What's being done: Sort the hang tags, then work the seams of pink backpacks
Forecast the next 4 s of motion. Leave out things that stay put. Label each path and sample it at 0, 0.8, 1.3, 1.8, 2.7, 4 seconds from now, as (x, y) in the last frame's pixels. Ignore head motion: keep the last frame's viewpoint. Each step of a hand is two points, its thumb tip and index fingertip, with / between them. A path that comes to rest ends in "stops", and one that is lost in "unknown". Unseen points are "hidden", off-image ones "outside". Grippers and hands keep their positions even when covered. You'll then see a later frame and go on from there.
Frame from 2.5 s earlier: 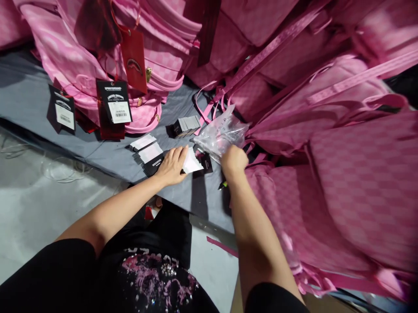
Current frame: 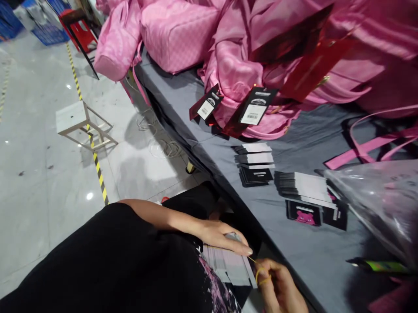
yellow rubber band: (261, 275) (256, 307) (255, 285) (275, 279) (336, 304) outside
small stack of black hang tags with pink bear: (227, 263) (218, 237) (238, 214) (265, 192) (312, 154) (312, 154)
left hand: (251, 255)/(245, 253) (238, 219)/(230, 233) (258, 208)/(259, 225) unknown
right hand: (256, 269)/(256, 270) (254, 291)/(246, 301) (263, 277)/(242, 272) (289, 277)/(263, 270) (351, 303)/(325, 289) outside

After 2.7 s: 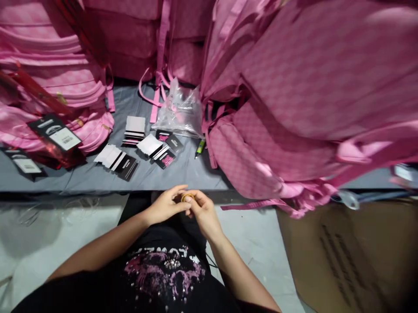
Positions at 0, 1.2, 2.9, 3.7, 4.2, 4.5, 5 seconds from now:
yellow rubber band: (187, 198) (221, 228) hidden hidden hidden hidden hidden
thick stack of black hang tags: (155, 150) (155, 150) (155, 150) (153, 152) (159, 151) (162, 155) (172, 158)
left hand: (190, 207)/(188, 191) (232, 239)/(216, 224) (189, 212)/(188, 204) (151, 168)/(144, 155) (150, 151)/(145, 141) (151, 152)/(148, 143) (160, 160)/(158, 153)
right hand: (183, 195)/(182, 196) (224, 228)/(223, 227) unknown

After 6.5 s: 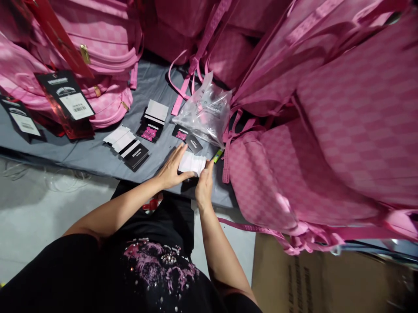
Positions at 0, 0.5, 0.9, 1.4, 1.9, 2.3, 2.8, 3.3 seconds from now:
thick stack of black hang tags: (192, 163) (189, 164) (186, 161) (191, 163) (191, 162) (190, 164) (184, 162) (182, 160)
left hand: (193, 173)/(187, 144) (183, 159)/(184, 142) (178, 157)/(181, 141) (176, 156)/(179, 141) (176, 157)/(179, 140) (180, 159)/(180, 141) (170, 156)/(177, 141) (169, 155)/(176, 141)
right hand: (205, 167)/(211, 157) (205, 144)/(210, 132) (201, 140)/(208, 125) (211, 140)/(201, 127) (214, 142)/(207, 125) (210, 145)/(206, 127) (200, 149)/(199, 124) (196, 148)/(200, 128)

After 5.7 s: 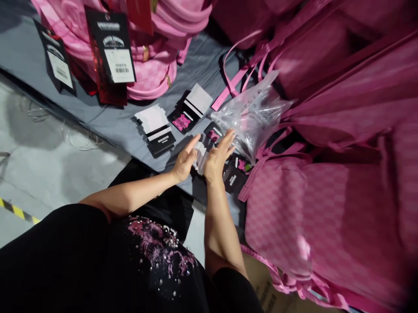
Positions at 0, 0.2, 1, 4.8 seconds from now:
thick stack of black hang tags: (201, 159) (199, 156) (202, 150) (199, 157)
left hand: (196, 148)/(204, 133) (195, 148)/(203, 133) (193, 147)/(202, 132) (185, 139)/(197, 126)

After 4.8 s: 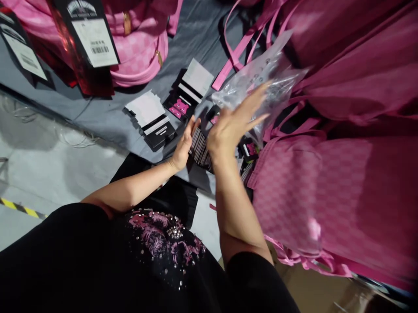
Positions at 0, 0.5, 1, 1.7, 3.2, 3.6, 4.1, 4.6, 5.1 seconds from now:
thick stack of black hang tags: (201, 148) (196, 147) (209, 147) (207, 146) (215, 151) (215, 150) (226, 161) (224, 155) (216, 150)
bunch of black hang tags with white edges: (247, 168) (247, 168) (247, 168) (247, 168) (247, 168) (247, 168) (247, 168) (241, 162) (232, 154)
left hand: (184, 130)/(196, 113) (184, 131)/(196, 112) (187, 135)/(200, 113) (196, 131)/(211, 119) (202, 143)/(211, 118) (203, 143)/(212, 118) (222, 150)/(220, 125) (232, 154)/(222, 134) (225, 146)/(220, 127)
right hand: (219, 111)/(233, 90) (214, 105)/(238, 94) (253, 103)/(285, 82) (227, 127)/(238, 110) (248, 117)/(256, 96) (240, 134)/(249, 109) (274, 172)/(296, 161) (238, 166)/(253, 162) (221, 161)/(248, 149)

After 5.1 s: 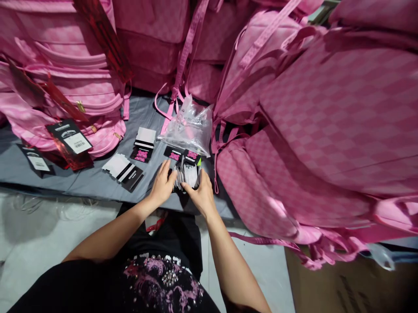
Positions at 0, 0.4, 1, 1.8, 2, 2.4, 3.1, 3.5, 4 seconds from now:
bunch of black hang tags with white edges: (191, 175) (202, 176) (203, 175) (209, 178) (200, 164) (201, 149) (198, 120) (181, 121) (180, 128)
clear plastic bag: (189, 127) (194, 127) (195, 128) (194, 133) (200, 132) (205, 110) (207, 108) (191, 111) (189, 123)
green and black thread snips: (199, 162) (199, 162) (199, 162) (199, 162) (199, 162) (199, 162) (199, 162) (190, 170) hidden
left hand: (176, 171)/(171, 160) (180, 146)/(189, 131) (187, 136)/(186, 134) (194, 141)/(190, 140) (202, 142)/(199, 141) (203, 133)/(206, 127) (196, 82)/(197, 100) (194, 78)/(187, 95) (190, 94)/(184, 108)
right hand: (182, 183)/(200, 168) (196, 180)/(209, 170) (196, 179)/(211, 170) (217, 178)/(209, 180) (203, 157)/(199, 162) (205, 140)/(201, 143) (201, 108)/(201, 109) (196, 175)/(196, 168) (190, 165)/(196, 156)

